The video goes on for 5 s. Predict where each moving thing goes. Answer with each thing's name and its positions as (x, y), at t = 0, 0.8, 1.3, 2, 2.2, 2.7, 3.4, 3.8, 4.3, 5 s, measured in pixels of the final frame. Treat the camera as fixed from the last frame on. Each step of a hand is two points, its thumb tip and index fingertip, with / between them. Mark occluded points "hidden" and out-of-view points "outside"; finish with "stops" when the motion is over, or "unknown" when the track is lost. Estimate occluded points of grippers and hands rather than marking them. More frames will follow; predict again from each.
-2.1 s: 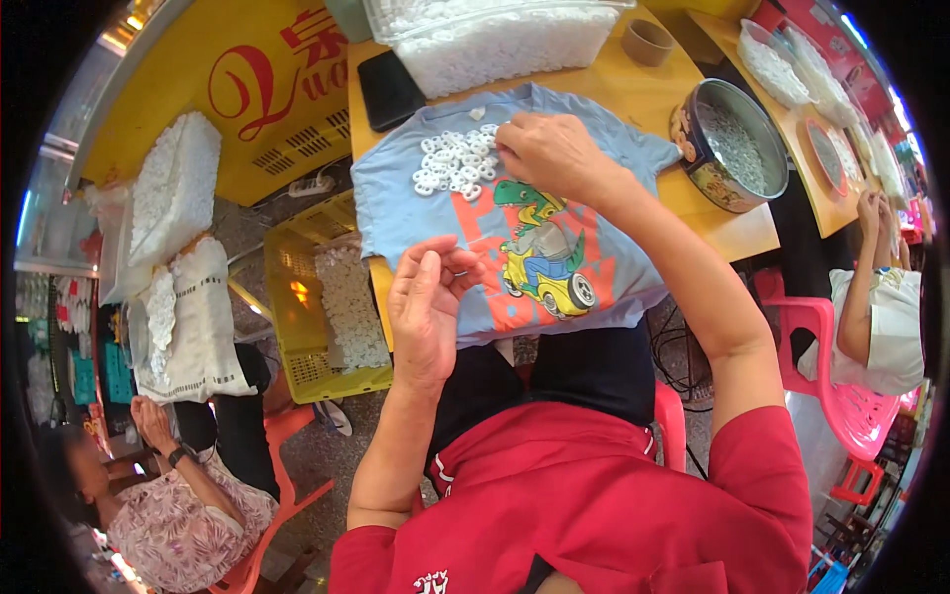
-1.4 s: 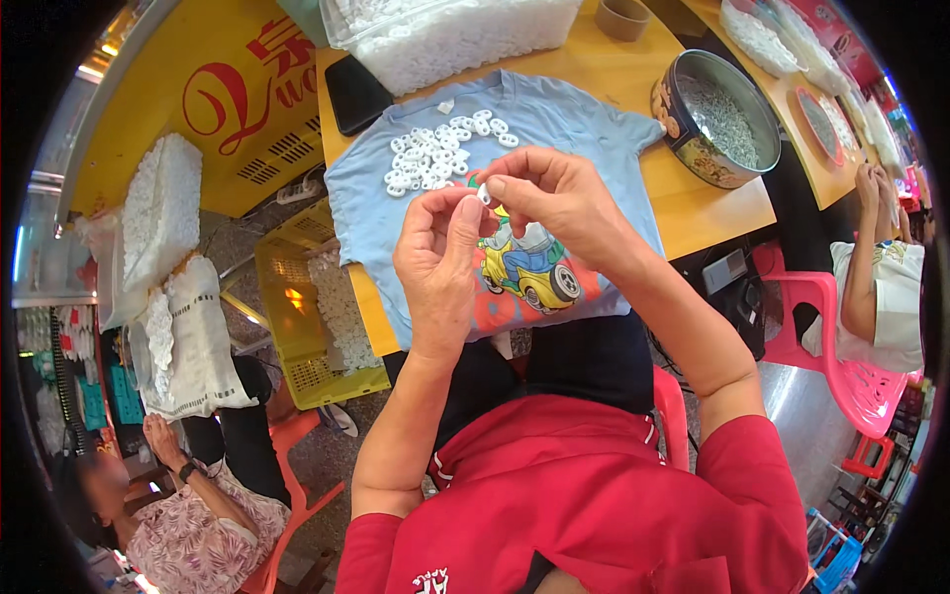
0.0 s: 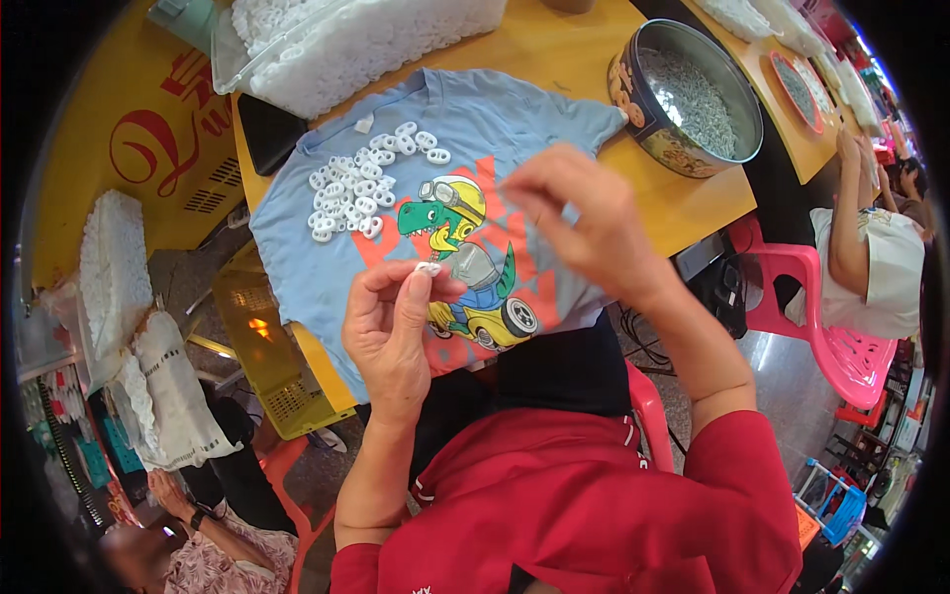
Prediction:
white oval plastic piece: (427, 269) (421, 266) (413, 273) (413, 300) (411, 302) (419, 304) (414, 296) (431, 306) (461, 334) (453, 314)
small metal wire clip: hidden hidden (451, 247) (427, 298) (426, 300) (429, 307) hidden hidden hidden hidden
left hand: (419, 279)/(417, 267) (414, 276)/(410, 263) (407, 285)/(402, 270) (415, 316)/(407, 301) (413, 318)/(405, 303) (420, 321)/(413, 306) (412, 304)/(416, 298) (432, 315)/(430, 309) (459, 344)/(464, 348) (452, 325)/(463, 336)
right hand: (520, 204)/(521, 190) (529, 125)/(539, 116) (461, 229)/(448, 217) (447, 288)/(433, 280) (443, 290)/(429, 282) (445, 309)/(442, 288) (451, 284)/(447, 262) (464, 304)/(471, 289) (481, 337)/(494, 327) (463, 318)/(472, 316)

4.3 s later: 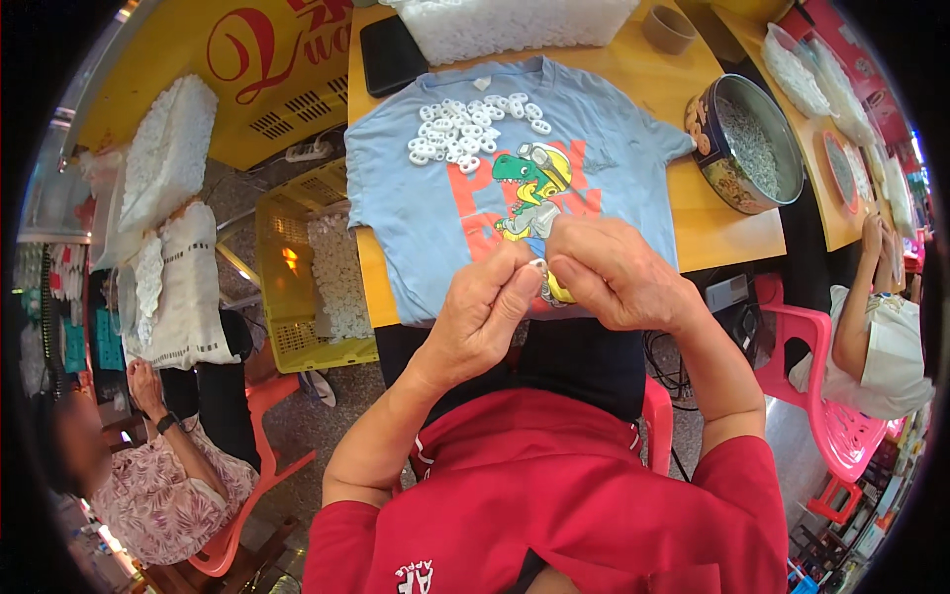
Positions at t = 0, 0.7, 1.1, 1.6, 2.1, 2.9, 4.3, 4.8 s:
white oval plastic piece: (537, 264) (531, 249) (521, 240) (518, 225) (523, 249) (508, 225) (484, 240) (497, 251)
small metal wire clip: hidden hidden hidden (525, 234) (522, 233) (518, 231) (492, 258) (503, 268)
left hand: (534, 272)/(533, 281) (529, 257)/(533, 273) (517, 249)/(526, 263) (510, 230)/(515, 253) (514, 255)/(523, 270) (499, 229)/(509, 254) (470, 244)/(485, 264) (489, 256)/(501, 279)
right hand: (557, 269)/(569, 265) (541, 253)/(547, 256) (538, 240)/(540, 243) (537, 225)/(545, 230) (534, 258)/(546, 252) (542, 205)/(541, 229) (497, 241)/(504, 247) (498, 256)/(511, 257)

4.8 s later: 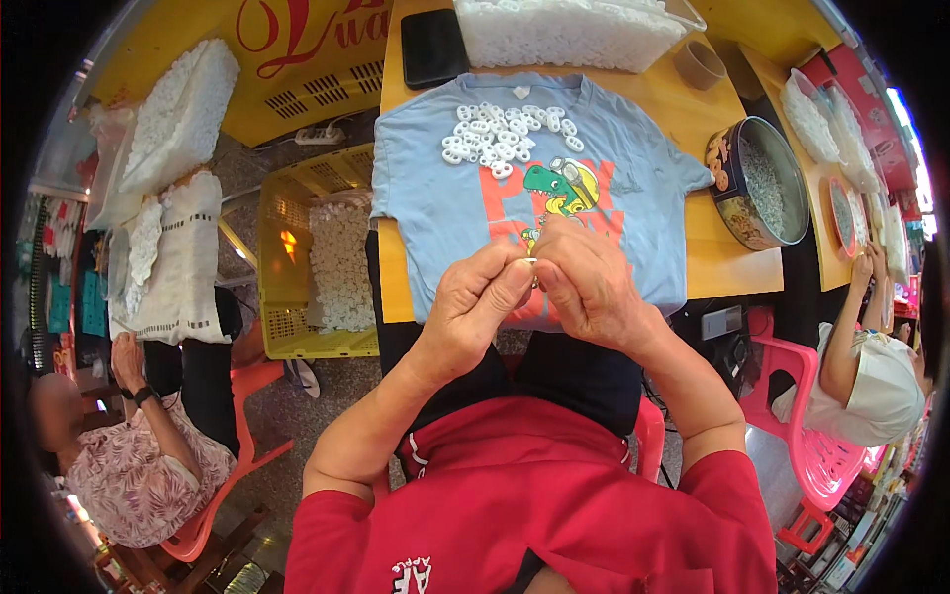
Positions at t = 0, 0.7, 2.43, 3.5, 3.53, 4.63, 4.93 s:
white oval plastic piece: (528, 260) (444, 221) (502, 221) (503, 228) (503, 229) (520, 299) (522, 296)
white oval plastic piece: hidden hidden (527, 211) (512, 225) (511, 225) (524, 294) (525, 293)
left hand: (521, 264)/(528, 288) (437, 219)/(446, 246) (500, 228)/(509, 250) (497, 238)/(513, 250) (496, 237)/(512, 249) (507, 309)/(555, 232) (515, 323)/(561, 262)
right hand: (531, 265)/(541, 267) (497, 179)/(511, 169) (549, 223)/(538, 200) (531, 244)/(519, 212) (530, 244)/(518, 213) (552, 287)/(518, 275) (548, 293)/(516, 278)

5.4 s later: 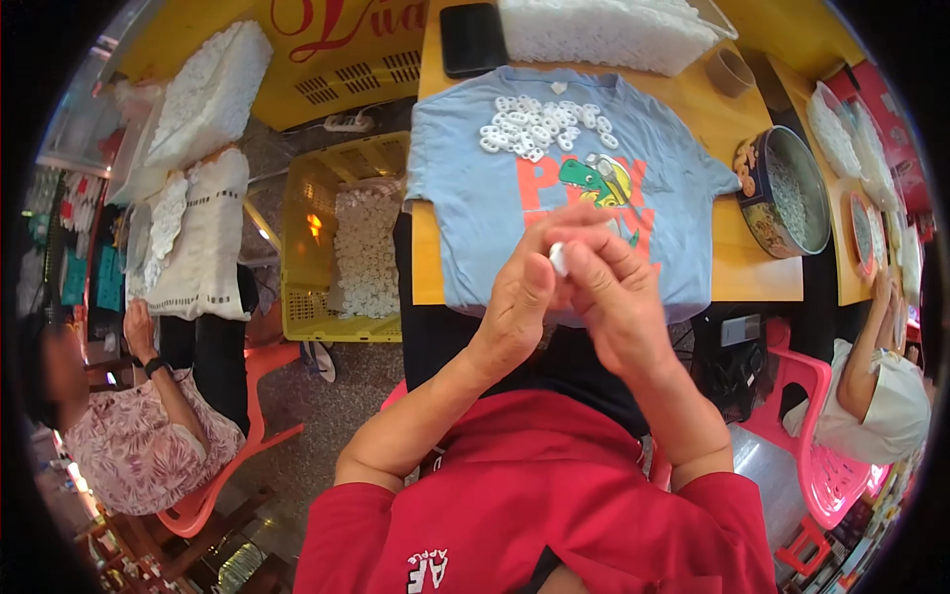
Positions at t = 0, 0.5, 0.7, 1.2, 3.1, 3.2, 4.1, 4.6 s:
white oval plastic piece: (560, 260) (293, 223) hidden hidden hidden hidden hidden hidden
white oval plastic piece: (561, 257) (295, 220) hidden hidden hidden hidden hidden hidden
white oval plastic piece: hidden hidden hidden hidden hidden hidden (535, 162) (566, 179)
small metal wire clip: hidden hidden hidden hidden (572, 213) (572, 213) (577, 209) (575, 181)
left hand: (532, 254)/(581, 218) (399, 229)/(447, 222) (395, 223)/(433, 221) (436, 203)/(455, 204) (516, 166)/(519, 157) (519, 168)/(522, 160) (529, 163)/(531, 152) (554, 185)/(551, 179)
right hand: (584, 244)/(558, 233) (414, 140)/(382, 120) (511, 180)/(504, 170) (533, 264)/(531, 255) (592, 224)/(586, 211) (591, 225)/(584, 212) (600, 227)/(594, 212) (593, 193)/(582, 185)

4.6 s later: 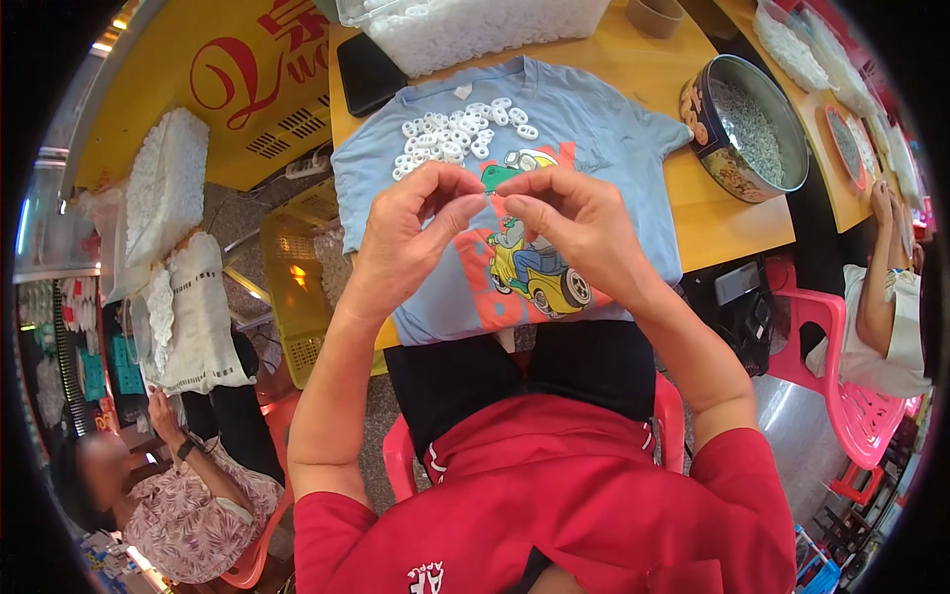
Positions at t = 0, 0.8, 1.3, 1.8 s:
white oval plastic piece: (485, 195) (477, 219) (487, 231) (489, 235)
small metal wire clip: (494, 195) (486, 222) (498, 232) (499, 236)
left hand: (473, 205)/(469, 199) (476, 234)/(471, 222) (488, 242)/(484, 236) (489, 245)/(484, 238)
right hand: (514, 202)/(505, 195) (499, 224)/(492, 216) (509, 225)/(492, 210) (511, 231)/(499, 206)

